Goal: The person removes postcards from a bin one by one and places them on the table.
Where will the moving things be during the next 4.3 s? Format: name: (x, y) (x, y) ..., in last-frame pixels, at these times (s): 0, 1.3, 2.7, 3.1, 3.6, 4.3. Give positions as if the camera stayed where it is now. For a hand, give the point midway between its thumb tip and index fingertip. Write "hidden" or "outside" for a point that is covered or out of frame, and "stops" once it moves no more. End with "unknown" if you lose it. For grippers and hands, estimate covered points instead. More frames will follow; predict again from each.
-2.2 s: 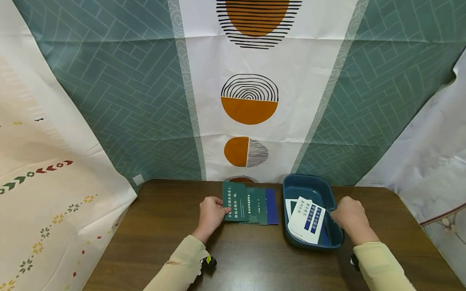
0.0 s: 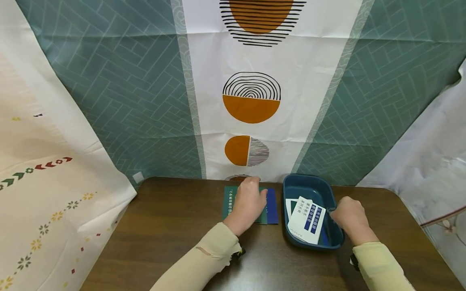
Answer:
white postcard with blue stripes: (307, 220) (314, 214) (314, 217) (314, 215) (316, 215) (314, 204)
left hand: (262, 186) (310, 218) (301, 220) (302, 219) (304, 219) (300, 201)

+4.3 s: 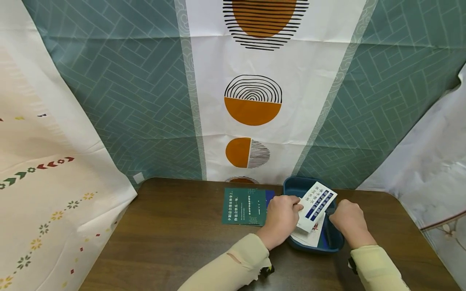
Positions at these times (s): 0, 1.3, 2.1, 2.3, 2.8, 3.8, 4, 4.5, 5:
white postcard with blue stripes: (314, 206) (255, 175) (225, 193) (225, 201) (227, 203) (224, 206) stops
left hand: (301, 203) (239, 176) (213, 194) (213, 201) (213, 205) (211, 208) (212, 206) (235, 186) (269, 185)

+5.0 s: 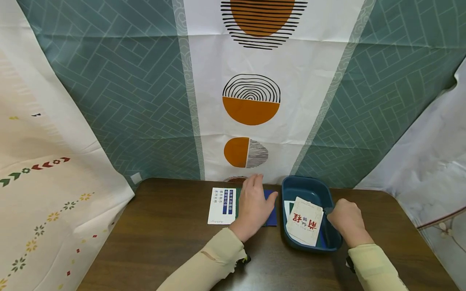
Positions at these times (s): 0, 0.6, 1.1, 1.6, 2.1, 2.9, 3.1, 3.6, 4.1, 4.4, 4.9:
cream postcard with large red characters: (305, 222) (305, 222) (314, 216) (313, 219) (312, 217) (314, 216) (314, 216) (313, 215) (306, 201) (285, 187) (252, 172)
left hand: (268, 184) (299, 202) (305, 214) (303, 220) (300, 224) (301, 217) (301, 217) (300, 217) (290, 204) (271, 191) (239, 181)

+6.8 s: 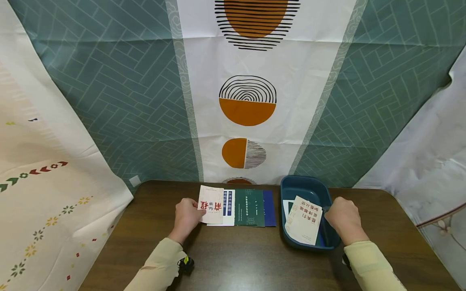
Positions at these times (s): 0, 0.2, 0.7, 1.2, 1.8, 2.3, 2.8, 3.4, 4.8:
left hand: (200, 211) (200, 212) (200, 213) (199, 213) (218, 196) (272, 193) (305, 210) (307, 221) (302, 222)

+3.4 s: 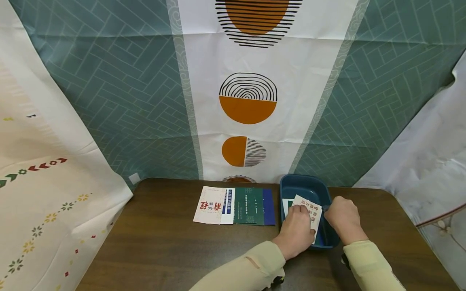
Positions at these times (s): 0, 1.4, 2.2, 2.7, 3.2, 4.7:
cream postcard with three lines of red text: (309, 214) (311, 214) (303, 204) (281, 188) (257, 178) (200, 197)
left hand: (306, 220) (302, 221) (292, 207) (272, 193) (248, 184) (190, 200)

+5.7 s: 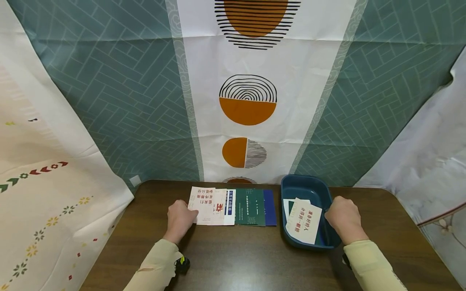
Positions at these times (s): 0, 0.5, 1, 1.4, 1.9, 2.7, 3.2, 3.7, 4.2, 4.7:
cream postcard with two lines of red text: (304, 221) (304, 221) (304, 221) (304, 221) (304, 221) (312, 215) (311, 215) (312, 213) (312, 214) (308, 214)
left hand: (190, 213) (191, 206) (223, 182) (263, 185) (298, 206) (308, 220) (304, 227) (303, 215) (301, 218) (298, 217)

